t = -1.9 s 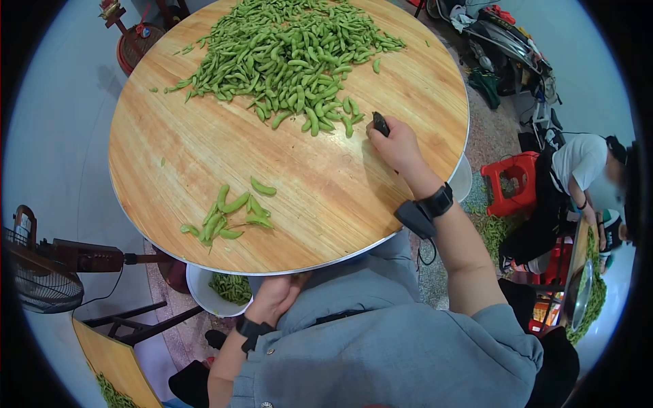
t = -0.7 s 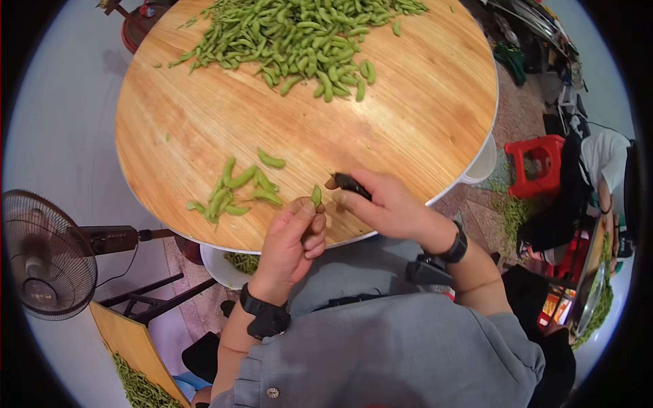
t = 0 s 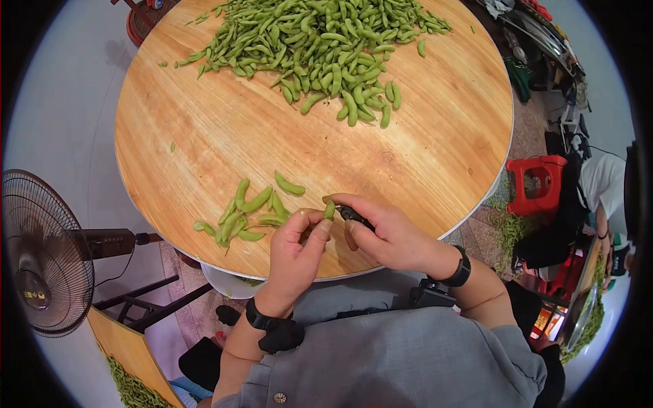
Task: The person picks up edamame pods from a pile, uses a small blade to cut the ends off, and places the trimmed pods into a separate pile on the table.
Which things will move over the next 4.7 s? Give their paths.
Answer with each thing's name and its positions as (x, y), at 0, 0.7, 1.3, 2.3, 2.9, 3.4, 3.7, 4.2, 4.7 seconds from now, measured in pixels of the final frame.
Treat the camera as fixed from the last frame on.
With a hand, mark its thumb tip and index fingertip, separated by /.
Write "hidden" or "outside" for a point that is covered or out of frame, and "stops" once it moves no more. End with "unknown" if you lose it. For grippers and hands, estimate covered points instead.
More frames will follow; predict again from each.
small black knife: (353, 216) (361, 197) (357, 211) (402, 173) (379, 214) (373, 214) (369, 219) (374, 202) (378, 197)
green edamame pod: (330, 210) (335, 213) (338, 232) (263, 200) stops
green edamame pod: (386, 116) (386, 116) (386, 116) (372, 190) (351, 208) (349, 211) (347, 218) (354, 225) (364, 227)
left hand: (327, 221)/(329, 219) (325, 218)/(335, 226) (348, 237)/(344, 255) (329, 202)/(343, 204) (351, 217)/(360, 224) (350, 221)/(347, 223) (337, 221)/(350, 233) (346, 223)/(358, 243) (355, 220)/(362, 229)
right hand: (352, 224)/(333, 198) (351, 209)/(338, 201) (352, 231)/(348, 233) (395, 194)/(393, 192) (378, 221)/(357, 199) (374, 227)/(350, 204) (371, 230)/(343, 214) (367, 218)/(362, 218) (369, 215)/(370, 218)

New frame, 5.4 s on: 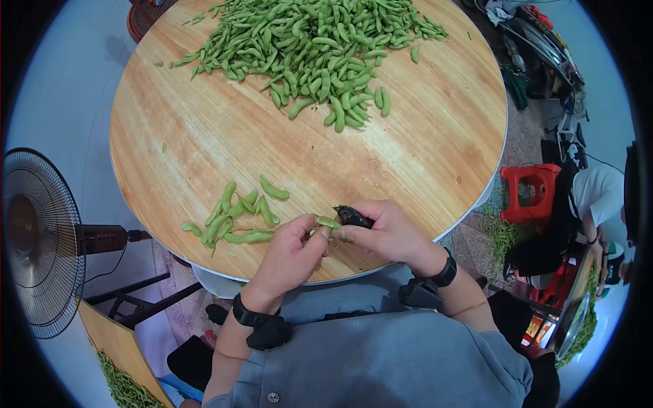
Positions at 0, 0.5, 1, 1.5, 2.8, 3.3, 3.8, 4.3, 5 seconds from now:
small black knife: (353, 216) (356, 205) (356, 205) (348, 206) (379, 208) (360, 221) (358, 220) (365, 208) (363, 216)
green edamame pod: (328, 222) (332, 209) (333, 216) (328, 219) (275, 200) stops
green edamame pod: (379, 98) (379, 98) (379, 98) (379, 98) (345, 224) (336, 210) (338, 216) (341, 221) (341, 223)
left hand: (327, 229)/(333, 232) (331, 228)/(333, 233) (323, 232)/(328, 245) (328, 232)/(329, 250) (316, 215)/(337, 234) (334, 225)/(345, 225) (336, 233)/(335, 234) (332, 226)/(343, 244) (329, 216)/(347, 238)
right hand: (336, 233)/(337, 223) (338, 216)/(338, 221) (341, 214)/(337, 218) (336, 221)/(334, 225) (367, 220)/(369, 205) (362, 234)/(342, 215) (359, 228)/(335, 213) (352, 216)/(346, 221) (349, 231)/(354, 226)

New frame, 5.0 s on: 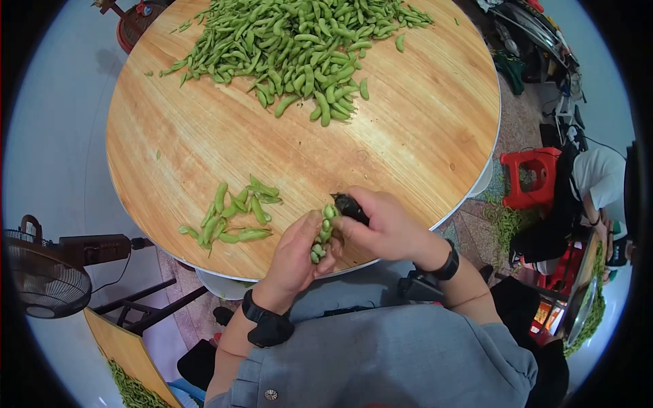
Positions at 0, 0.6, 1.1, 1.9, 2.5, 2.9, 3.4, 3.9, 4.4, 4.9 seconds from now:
small black knife: (350, 208) (327, 211) (318, 225) (311, 198) (315, 205) (332, 188) (306, 173) (385, 91) (352, 191) (348, 213)
green edamame pod: (329, 216) (312, 216) (309, 219) (287, 212) (300, 209) (311, 210) (278, 189) (291, 201) stops
green edamame pod: (364, 89) (364, 89) (364, 89) (364, 89) (364, 89) (364, 89) (364, 89) (368, 93) (336, 216) (325, 206)
handful of shelled green beans: (318, 248) hidden hidden (278, 242) (287, 236) (293, 239) (276, 229) (288, 245) hidden hidden
left hand: (314, 210)/(335, 231) (300, 203)/(313, 222) (290, 201)/(306, 215) (266, 210)/(282, 219) (278, 210)/(294, 205) (289, 210)/(306, 215) (271, 203)/(282, 204) (287, 212)/(301, 207) (328, 217)/(339, 222) (322, 214)/(329, 216)
right hand: (335, 224)/(342, 218) (317, 223)/(320, 208) (307, 237)/(309, 218) (298, 211)/(302, 193) (302, 216)/(306, 202) (310, 200)/(315, 194) (296, 179)/(299, 169) (375, 100)/(383, 102) (341, 218)/(333, 208) (348, 223)/(329, 199)

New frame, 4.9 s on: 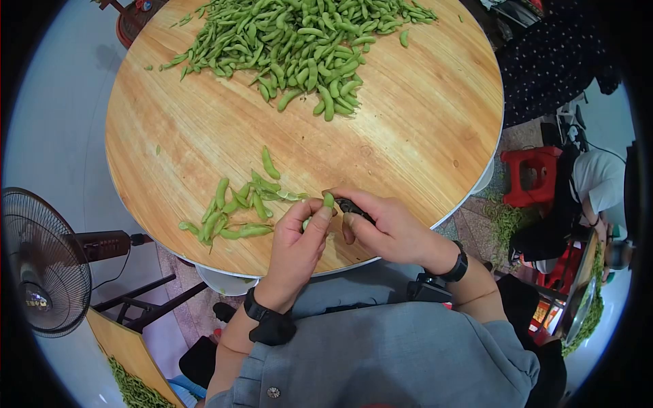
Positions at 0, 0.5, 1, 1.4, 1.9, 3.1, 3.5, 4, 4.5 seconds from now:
small black knife: (353, 209) (352, 213) (353, 196) (353, 206) (353, 191) (321, 196) (280, 129) (326, 164) (351, 192)
green edamame pod: (329, 202) (331, 210) (331, 216) (335, 236) (332, 207) (306, 210) (280, 180) stops
green edamame pod: (288, 98) (288, 98) (288, 98) (288, 98) (288, 98) (288, 98) (288, 98) (303, 190) (317, 202)
handful of shelled green beans: hidden hidden (316, 248) (316, 244) (315, 240) hidden (256, 240) (282, 233) (304, 248)
left hand: (326, 210)/(333, 212) (318, 211)/(331, 222) (322, 214)/(335, 230) (335, 217)/(335, 232) (318, 210)/(331, 206) (286, 202)/(301, 210) (241, 211)/(256, 219) (272, 204)/(293, 210) (307, 210)/(325, 222)
right hand: (352, 219)/(333, 194) (353, 222)/(327, 204) (344, 213)/(342, 218) (347, 224)/(347, 229) (338, 205)/(343, 202) (299, 206)/(304, 203) (264, 139)/(288, 133) (314, 183)/(312, 183) (346, 202)/(333, 193)

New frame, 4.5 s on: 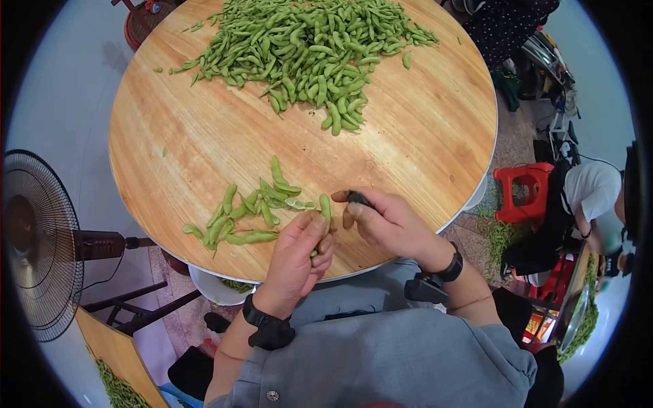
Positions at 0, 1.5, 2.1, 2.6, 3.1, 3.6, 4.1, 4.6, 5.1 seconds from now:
small black knife: (359, 201) (359, 223) (351, 211) (364, 180) (354, 190) (359, 210) (333, 203) (328, 208) (321, 91)
green edamame pod: (325, 210) (338, 221) (329, 236) (323, 211) (330, 210) (337, 237) (316, 225) (311, 236) (295, 243)
handful of shelled green beans: (314, 252) hidden hidden hidden hidden (310, 244) (293, 246) (277, 249) (261, 251)
left hand: (318, 216)/(334, 227) (346, 235)/(335, 235) (321, 222)/(333, 247) (319, 222)/(330, 233) (330, 212)/(337, 223) (342, 237)/(331, 253) (310, 218)/(308, 236) (302, 218)/(305, 230) (254, 218)/(262, 233)
right hand: (354, 209)/(342, 201) (359, 232)/(336, 222) (337, 233)/(338, 225) (354, 200)/(353, 189) (332, 205)/(343, 209) (346, 234)/(348, 235) (316, 221)/(316, 221) (312, 219)/(310, 220) (313, 99)/(322, 93)

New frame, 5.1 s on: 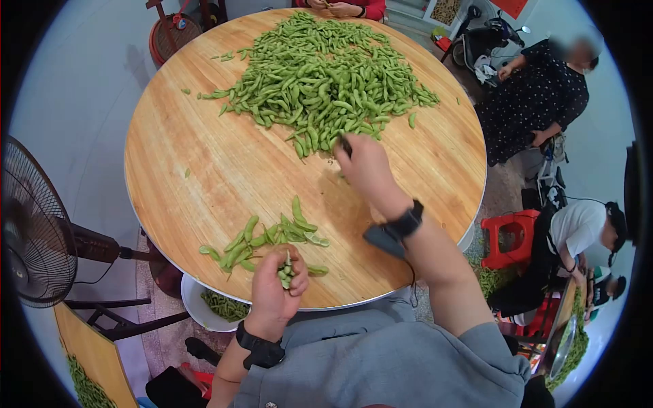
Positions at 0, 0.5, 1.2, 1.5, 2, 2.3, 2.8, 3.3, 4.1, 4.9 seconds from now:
small black knife: (345, 145) (366, 193) (364, 242) (363, 243) (363, 243) (371, 237) (370, 250) (368, 242) (356, 241) (340, 145)
green edamame pod: hidden (341, 221) (346, 238) (346, 241) (344, 243) (352, 249) (355, 264) (348, 243) (335, 242) (318, 240)
handful of shelled green beans: (286, 274) (312, 271) (322, 267) (327, 265) (327, 283) (333, 287) hidden hidden hidden (304, 275)
left hand: (282, 246)/(289, 259) (309, 238)/(320, 246) (339, 244)/(346, 247) (343, 254)/(340, 249) (336, 254)/(342, 254) (343, 260)/(349, 265) (351, 254)/(354, 266) (343, 244)/(348, 242) (325, 240)/(335, 246) (304, 248)/(316, 245)
right hand: (338, 151)/(345, 147) (347, 204)/(356, 205) (367, 252)/(349, 236) (360, 249)/(345, 229) (360, 253)/(344, 245) (363, 249)/(361, 251) (364, 263)/(363, 262) (358, 251)/(357, 243) (345, 247)/(343, 252) (343, 152)/(347, 148)

